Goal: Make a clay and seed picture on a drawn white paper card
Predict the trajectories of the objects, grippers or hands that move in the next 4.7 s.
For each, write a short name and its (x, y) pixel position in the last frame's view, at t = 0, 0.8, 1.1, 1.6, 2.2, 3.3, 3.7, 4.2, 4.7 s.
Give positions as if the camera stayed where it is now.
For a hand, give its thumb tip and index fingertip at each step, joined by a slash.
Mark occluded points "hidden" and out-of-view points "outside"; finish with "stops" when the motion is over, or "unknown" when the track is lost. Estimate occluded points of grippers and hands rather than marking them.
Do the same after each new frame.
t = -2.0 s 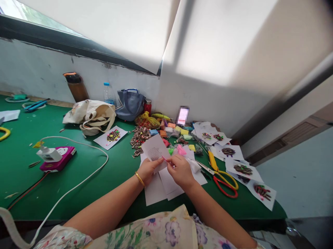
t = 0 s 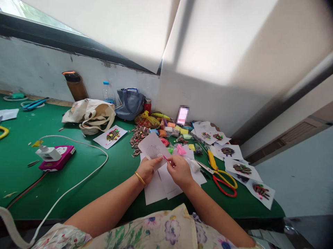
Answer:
right hand: (170, 162)/(168, 162) (169, 163)/(167, 164) (168, 164)/(168, 167) (168, 163)/(168, 166) (169, 161)/(170, 165) (168, 159)/(164, 155) stops

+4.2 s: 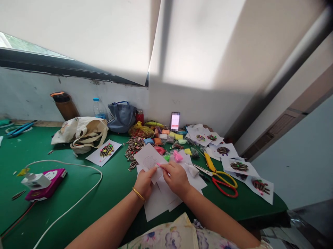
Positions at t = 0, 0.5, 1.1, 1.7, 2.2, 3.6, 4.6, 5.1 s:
white paper card with drawn outline: (149, 160) (148, 160) (149, 160) (149, 160) (149, 160) (151, 160) (159, 183) (158, 177)
pink clay sculpting tool: (160, 167) (161, 166) (165, 167) (165, 166) (164, 166) (174, 164) (170, 159) (166, 162)
left hand: (158, 166)/(156, 161) (157, 166)/(154, 160) (158, 167)/(155, 160) (158, 166)/(155, 160) (157, 165)/(155, 160) (157, 164)/(157, 158) (162, 173)/(162, 171) (158, 166)/(158, 164)
right hand: (165, 170)/(160, 166) (165, 171)/(160, 167) (167, 170)/(161, 165) (169, 167)/(164, 165) (169, 169)/(164, 166) (166, 166)/(168, 169) (166, 161)/(165, 155) (166, 163)/(165, 158)

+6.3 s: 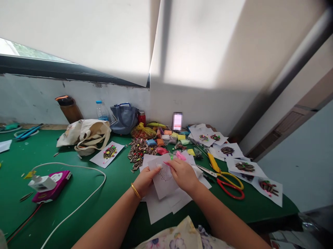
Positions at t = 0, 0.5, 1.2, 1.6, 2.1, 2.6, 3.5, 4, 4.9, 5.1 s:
white paper card with drawn outline: (164, 176) (166, 179) (166, 180) (166, 180) (166, 180) (166, 180) (166, 181) (166, 181) (162, 154) (153, 156)
pink clay sculpting tool: (168, 164) (166, 168) (165, 169) (165, 168) (166, 168) (165, 169) (165, 168) (168, 165) (177, 152) (169, 158)
left hand: (163, 167)/(164, 164) (165, 170)/(165, 167) (165, 171)/(165, 168) (165, 171)/(165, 168) (163, 168)/(166, 168) (165, 170)/(166, 168) (165, 170)/(165, 169) (164, 169)/(165, 167) (145, 161)/(160, 155) (162, 168)/(163, 160)
right hand: (171, 167)/(167, 165) (171, 168)/(168, 169) (170, 168)/(168, 169) (170, 168)/(167, 169) (171, 168)/(168, 169) (170, 169)/(168, 171) (170, 170)/(166, 169) (172, 166)/(168, 166) (177, 156)/(177, 154) (169, 163)/(170, 159)

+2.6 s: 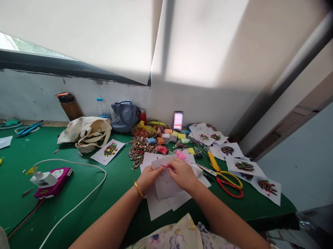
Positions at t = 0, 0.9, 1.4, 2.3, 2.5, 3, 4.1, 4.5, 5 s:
white paper card with drawn outline: (166, 178) (166, 179) (167, 178) (162, 152) (154, 154) (149, 155) (154, 156) stops
pink clay sculpting tool: (165, 167) (165, 165) (169, 163) (178, 150) (170, 156) (164, 167) (168, 165) stops
left hand: (166, 168)/(166, 166) (166, 167)/(166, 167) (165, 166)/(166, 165) (146, 158)/(161, 153) (163, 166)/(164, 158) (154, 159)/(156, 156) (159, 162)/(160, 158) stops
right hand: (170, 167)/(168, 169) (170, 168)/(167, 167) (173, 164)/(169, 163) (177, 154)/(178, 152) (170, 161)/(170, 157) (167, 168)/(163, 167) (172, 166)/(173, 170) stops

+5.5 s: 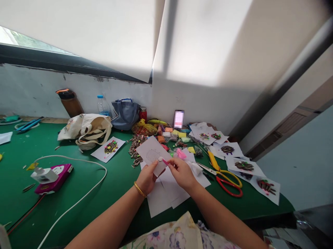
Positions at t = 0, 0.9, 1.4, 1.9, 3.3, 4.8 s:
pink clay sculpting tool: (167, 163) (166, 164) (176, 161) (176, 163) hidden (167, 162)

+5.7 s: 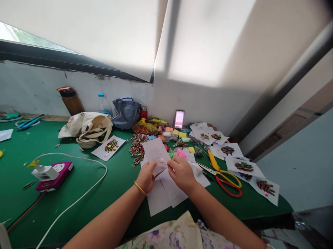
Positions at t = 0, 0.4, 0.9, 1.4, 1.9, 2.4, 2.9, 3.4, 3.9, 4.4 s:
white paper card with drawn outline: (156, 155) (158, 154) (158, 154) (156, 151) (168, 179) (167, 179) (165, 174) (165, 175) (165, 176) (164, 178)
pink clay sculpting tool: (166, 165) (164, 165) (164, 164) (174, 159) (177, 156) (171, 159) (175, 158) hidden hidden hidden
left hand: (159, 161)/(159, 157) (161, 162)/(161, 157) (160, 161)/(160, 157) (160, 160)/(163, 155) (161, 159)/(168, 164) (169, 170)/(168, 170) (165, 164)/(165, 163) (167, 167)/(165, 163) stops
right hand: (171, 166)/(168, 167) (171, 166)/(171, 169) (172, 165)/(171, 168) (170, 159)/(172, 161) (178, 166)/(179, 166) (168, 167)/(168, 166) (174, 159)/(173, 163) (170, 167)/(168, 165) (169, 169)/(167, 166) (169, 170)/(166, 167)

